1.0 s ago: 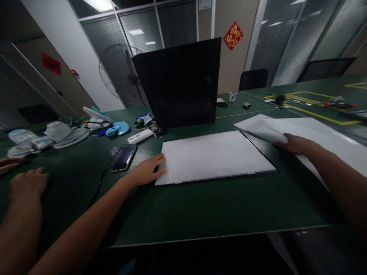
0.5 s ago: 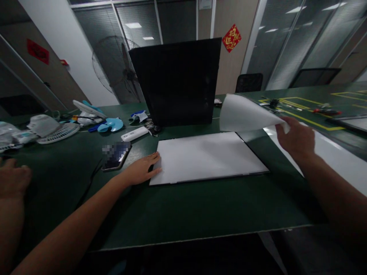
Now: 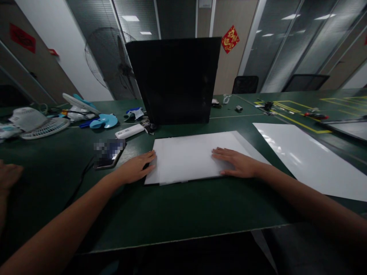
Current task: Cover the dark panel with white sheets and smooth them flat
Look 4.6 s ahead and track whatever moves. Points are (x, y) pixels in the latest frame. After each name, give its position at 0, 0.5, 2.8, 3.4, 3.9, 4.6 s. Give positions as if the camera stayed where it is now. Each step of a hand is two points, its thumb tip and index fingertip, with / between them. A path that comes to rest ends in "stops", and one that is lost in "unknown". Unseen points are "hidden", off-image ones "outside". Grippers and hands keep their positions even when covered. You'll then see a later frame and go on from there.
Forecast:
glossy white sheet: (307, 157) (307, 157) (298, 150) (268, 127) (204, 144) (203, 156)
right hand: (223, 174)/(212, 156) (239, 147)/(246, 141) (257, 143)/(271, 144) (271, 133)/(274, 128) (229, 159)/(220, 142) (242, 145)/(251, 140)

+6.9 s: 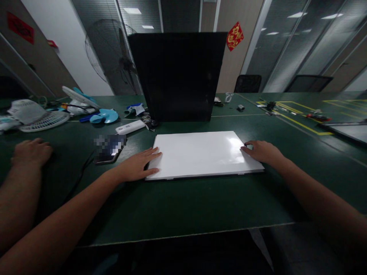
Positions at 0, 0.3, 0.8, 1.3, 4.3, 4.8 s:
glossy white sheet: (201, 154) (201, 154) (200, 153) (200, 154) hidden (295, 146)

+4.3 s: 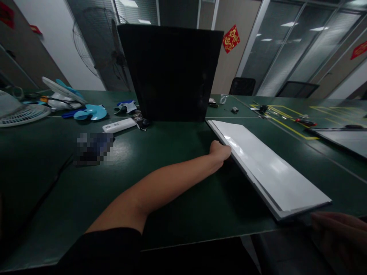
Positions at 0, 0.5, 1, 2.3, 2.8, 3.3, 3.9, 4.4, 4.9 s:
dark flat panel: hidden (266, 188) (252, 173) (205, 179) (183, 154) (183, 150) stops
glossy white sheet: hidden (289, 153) (302, 151) (293, 150) (289, 151) (285, 147) (279, 120) (168, 143) (178, 149)

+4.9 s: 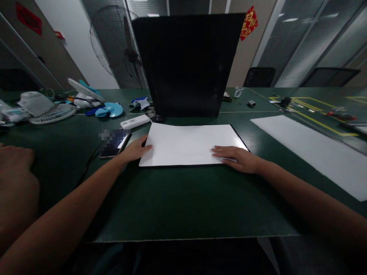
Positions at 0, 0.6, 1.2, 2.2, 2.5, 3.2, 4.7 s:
translucent white sheet: (307, 148) (318, 149) (269, 99) (208, 145) (199, 145) stops
left hand: (154, 146)/(153, 135) (156, 146)/(154, 139) (158, 149)/(155, 139) (159, 149)/(155, 139) (159, 152)/(156, 140) (155, 148)/(154, 139) (160, 151)/(156, 139)
right hand: (224, 162)/(212, 157) (274, 137)/(286, 138) (261, 131)/(259, 125) (244, 140)/(249, 138) (237, 145)/(237, 137) (236, 146)/(235, 136) (271, 137)/(287, 139)

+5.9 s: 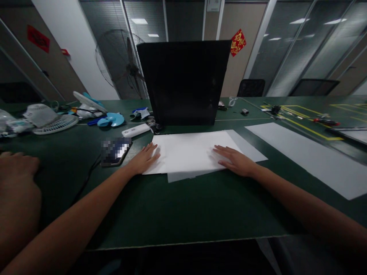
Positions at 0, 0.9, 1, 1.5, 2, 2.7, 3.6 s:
translucent white sheet: (211, 155) (201, 152) (197, 152) (195, 151) (195, 152) (195, 152) hidden
translucent white sheet: (307, 153) (307, 153) (307, 153) (307, 153) (274, 149) (230, 144) (201, 151)
left hand: (159, 155)/(157, 146) (163, 159)/(165, 151) (162, 158)/(163, 151) (156, 155)/(159, 149) stops
right hand: (219, 162)/(211, 149) (236, 147)/(245, 146) (234, 148)/(241, 142) (239, 143)/(242, 138) unknown

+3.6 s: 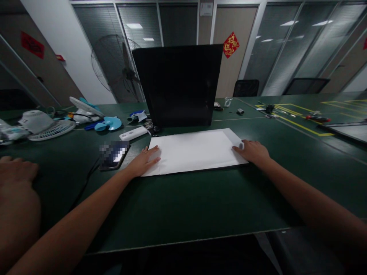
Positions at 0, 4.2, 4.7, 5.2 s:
dark flat panel: hidden (266, 185) (259, 177) (196, 162)
translucent white sheet: (198, 151) (298, 155) (298, 151) (284, 145)
left hand: (160, 158)/(159, 148) (248, 146)/(247, 151) (220, 160)/(223, 159) (171, 169)/(175, 171)
right hand: (233, 146)/(242, 144) (264, 172)/(256, 159) (273, 161)/(264, 153) unknown

